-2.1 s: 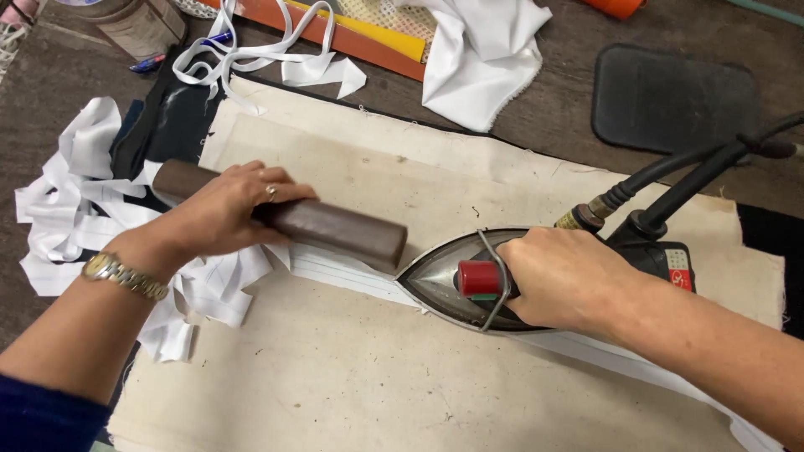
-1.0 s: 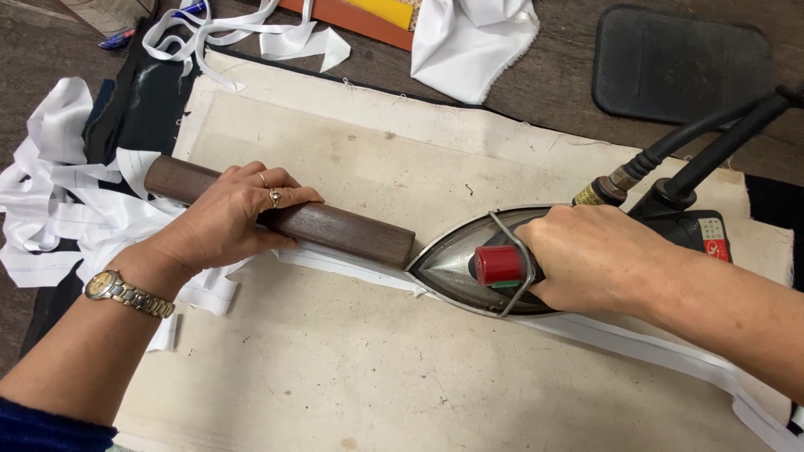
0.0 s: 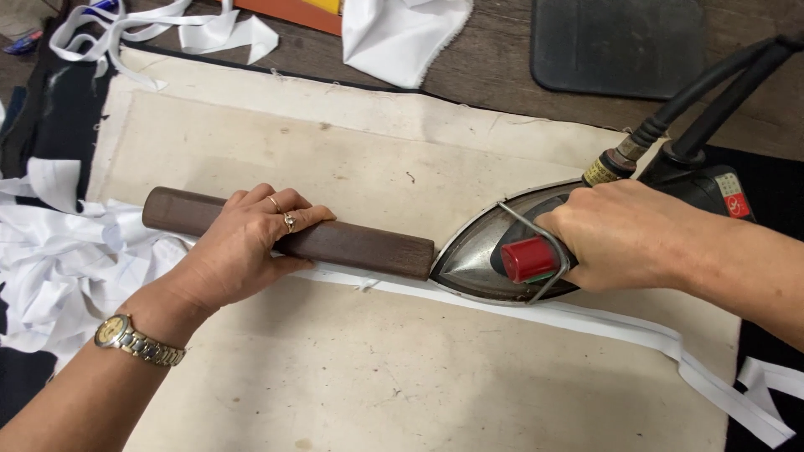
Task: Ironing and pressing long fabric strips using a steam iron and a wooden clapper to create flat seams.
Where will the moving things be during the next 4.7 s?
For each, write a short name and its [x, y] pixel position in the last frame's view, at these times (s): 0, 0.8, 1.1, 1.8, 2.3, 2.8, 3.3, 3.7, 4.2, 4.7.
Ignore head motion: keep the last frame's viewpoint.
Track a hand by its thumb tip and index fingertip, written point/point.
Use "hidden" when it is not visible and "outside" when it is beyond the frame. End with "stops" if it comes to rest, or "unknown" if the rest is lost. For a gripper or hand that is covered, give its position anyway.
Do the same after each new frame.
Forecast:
steam iron with red button: [580, 239] [652, 239] [687, 228] [719, 148] [726, 110] stops
dark wooden clapper: [289, 234] [366, 253] [392, 258] [433, 269] [436, 198] [424, 167] stops
long white fabric strip: [383, 285] [383, 285] [383, 285] [383, 285] [383, 285] [450, 292] [508, 327] [503, 313] [476, 283] [496, 305]
left hand: [301, 263]/[333, 216] [375, 280]/[406, 235] [396, 283]/[429, 237] [434, 299]/[474, 252] [436, 211]/[464, 182] [404, 278]/[400, 269] [512, 329]/[503, 318] [358, 311]/[360, 294] [146, 192]/[173, 171] [270, 296]/[273, 259]
right hand: [573, 261]/[580, 263] [664, 263]/[662, 267] [684, 250]/[709, 259] [713, 97]/[727, 96] [786, 74]/[801, 46] [609, 303]/[600, 292] [495, 356]/[480, 322] [712, 365]/[717, 369] outside outside

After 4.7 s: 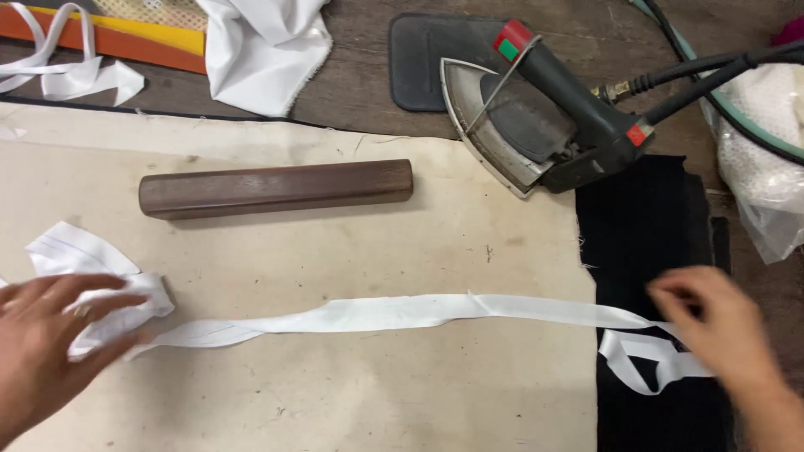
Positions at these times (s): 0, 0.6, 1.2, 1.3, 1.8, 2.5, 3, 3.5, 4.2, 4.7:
long white fabric strip: [389, 313] [397, 291] [399, 291] [397, 290] [400, 301] [406, 303] [394, 304] [375, 318] [447, 328] [386, 335]
left hand: [142, 332]/[143, 294] [221, 291]/[227, 274] [243, 285]/[236, 244] [229, 304]/[224, 275] [247, 311]/[235, 276] [241, 309]/[236, 309] [175, 364]/[172, 337] unknown
right hand: [660, 298]/[656, 290] [595, 305]/[597, 303] [567, 328]/[563, 314] [563, 332]/[561, 324] [561, 322]/[559, 316] [575, 306]/[571, 303] [591, 297]/[589, 295] [558, 331]/[555, 331] [606, 344]/[601, 338] [578, 335]/[575, 331]

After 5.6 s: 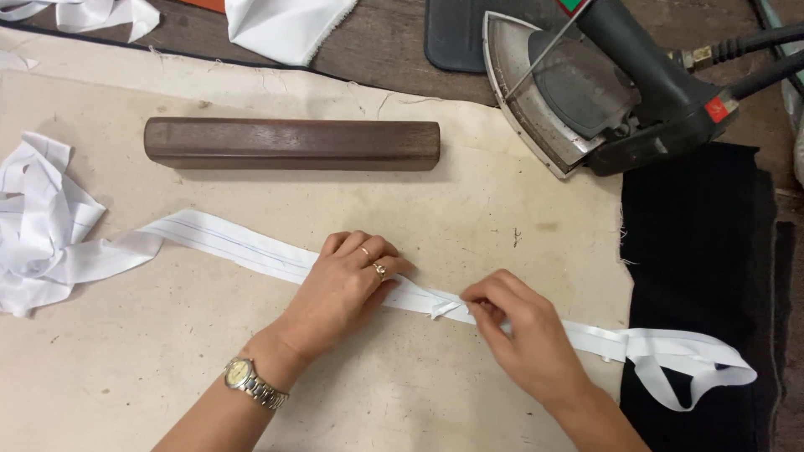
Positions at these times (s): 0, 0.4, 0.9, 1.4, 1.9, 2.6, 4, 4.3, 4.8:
steam iron with red button: [601, 85] [601, 85] [601, 85] [601, 85] [597, 107] [565, 253] [553, 257] [551, 256] [536, 255]
long white fabric strip: [415, 299] [419, 297] [419, 294] [419, 297] [414, 306] [410, 303] [396, 299] [395, 298] [388, 298]
left hand: [391, 280]/[411, 270] [393, 282]/[406, 278] [392, 287]/[405, 279] [387, 296]/[401, 282] [386, 300]/[397, 290] [388, 296]/[400, 290] [370, 287]/[380, 283] [371, 288]/[381, 283] [366, 283]/[380, 272]
right hand: [472, 307]/[461, 304] [453, 300]/[452, 300] [448, 296]/[454, 298] [633, 91]/[657, 53] [573, 76]/[632, 102] [583, 275]/[581, 269] [568, 275]/[572, 274] [562, 275]/[566, 274] [540, 275]/[554, 274]

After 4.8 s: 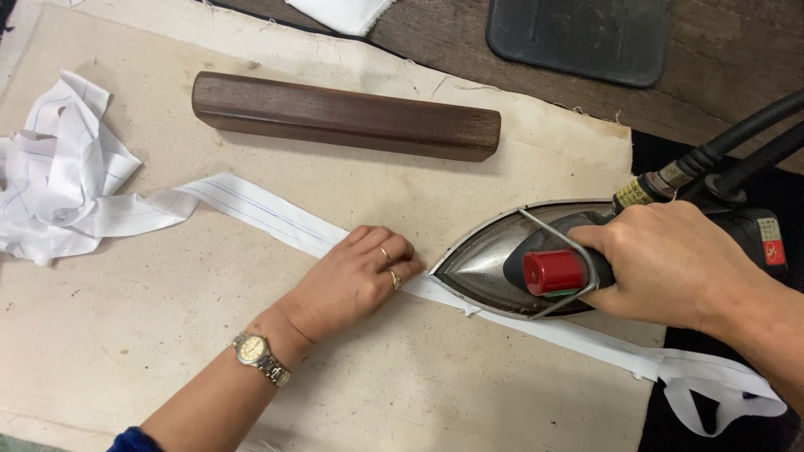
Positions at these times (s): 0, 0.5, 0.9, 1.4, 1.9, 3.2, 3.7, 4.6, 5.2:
steam iron with red button: [585, 261] [583, 261] [575, 260] [560, 258] [554, 258] [535, 254] [522, 251] [512, 250] [497, 246]
long white fabric strip: [427, 288] [418, 283] [413, 282] [397, 276] [393, 276] [374, 269] [371, 269] [356, 264] [338, 257]
left hand: [405, 270]/[421, 260] [387, 267]/[400, 266] [392, 267]/[399, 264] [369, 255]/[386, 253] [370, 258]/[383, 253] [350, 251]/[357, 247] [346, 252]/[360, 245] [325, 246]/[345, 235] [315, 234]/[333, 227]
right hand: [590, 282]/[606, 282] [588, 279]/[604, 280] [581, 280]/[594, 278] [565, 282]/[573, 276] [561, 283]/[569, 279] [539, 277]/[550, 273] [521, 273]/[543, 271] [508, 268]/[534, 270] [487, 265]/[511, 266]

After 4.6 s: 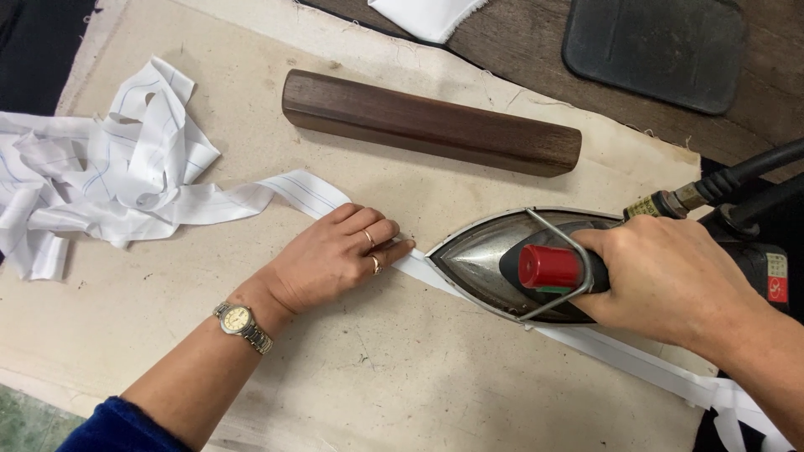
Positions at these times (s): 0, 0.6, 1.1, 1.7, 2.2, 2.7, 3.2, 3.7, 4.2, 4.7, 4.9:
steam iron with red button: [583, 269] [569, 264] [565, 262] [565, 262] [552, 259] [554, 259] [542, 255] stops
long white fabric strip: [421, 269] [405, 261] [398, 255] [400, 258] [393, 256] [388, 252] [383, 251] [356, 227] [350, 230] [367, 240] [365, 237]
left hand: [390, 248]/[413, 239] [385, 236]/[403, 231] [375, 233]/[396, 223] [379, 240]/[393, 233] [377, 237]/[393, 227] [366, 231]/[382, 224] [364, 232]/[383, 222] [267, 211]/[274, 178] [210, 214]/[277, 161] [353, 222]/[365, 215] [347, 219]/[376, 206]
right hand: [578, 286]/[606, 291] [558, 282]/[583, 285] [554, 280]/[582, 286] [552, 280]/[582, 287] [540, 276]/[567, 283] [542, 278]/[567, 283] [529, 274]/[547, 276] [532, 271]/[548, 279] stops

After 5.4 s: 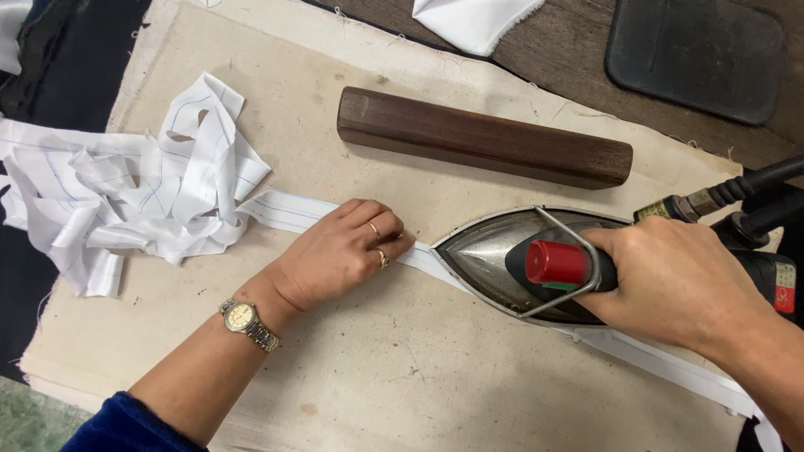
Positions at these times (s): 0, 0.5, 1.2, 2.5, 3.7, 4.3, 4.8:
steam iron with red button: [590, 266] [584, 265] [576, 260] [590, 268] [691, 282] [741, 260] [770, 210]
dark wooden clapper: [484, 137] [484, 137] [484, 137] [290, 173] [405, 218] [449, 238] [511, 259]
long white fabric strip: [421, 257] [419, 258] [655, 323] stops
left hand: [398, 243]/[409, 238] [401, 243]/[408, 238] [402, 182]/[432, 150] [280, 209]/[317, 155] [387, 244]/[425, 200] [427, 260]/[463, 219] [484, 283]/[523, 240]
right hand: [585, 288]/[602, 293] [577, 284]/[592, 290] [566, 280]/[588, 287] [585, 288]/[585, 285] [697, 306]/[713, 316] [744, 266]/[745, 256] [738, 158]/[789, 156]

